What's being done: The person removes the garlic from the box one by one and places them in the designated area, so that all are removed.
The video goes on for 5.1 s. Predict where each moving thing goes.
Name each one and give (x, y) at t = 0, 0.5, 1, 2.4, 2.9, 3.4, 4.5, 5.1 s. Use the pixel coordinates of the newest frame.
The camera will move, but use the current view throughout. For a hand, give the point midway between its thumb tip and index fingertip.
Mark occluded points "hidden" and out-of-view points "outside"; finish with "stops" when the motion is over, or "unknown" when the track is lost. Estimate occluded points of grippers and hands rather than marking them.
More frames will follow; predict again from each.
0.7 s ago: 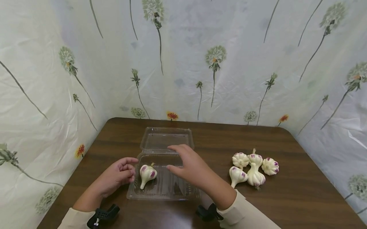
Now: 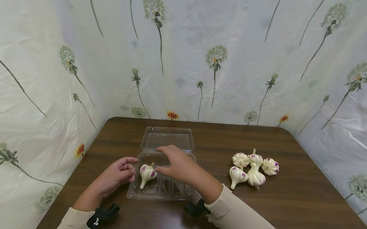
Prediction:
white garlic bulb with purple streaks: (147, 174) (147, 174) (147, 174) (146, 176) (147, 175) (148, 174) (161, 167) (172, 165)
right hand: (164, 157) (160, 161) (156, 164) (155, 173) (155, 172) (156, 171) (170, 164) (181, 162)

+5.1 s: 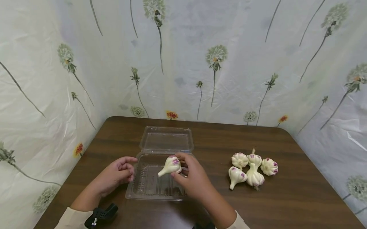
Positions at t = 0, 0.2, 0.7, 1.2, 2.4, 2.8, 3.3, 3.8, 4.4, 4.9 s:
white garlic bulb with purple streaks: (171, 165) (176, 165) (185, 165) (194, 164) (229, 163) (241, 163) (261, 165) (277, 169) (282, 175) (279, 181)
right hand: (180, 162) (185, 162) (194, 163) (203, 162) (237, 161) (249, 161) (268, 162) (284, 165) (289, 170) (285, 175)

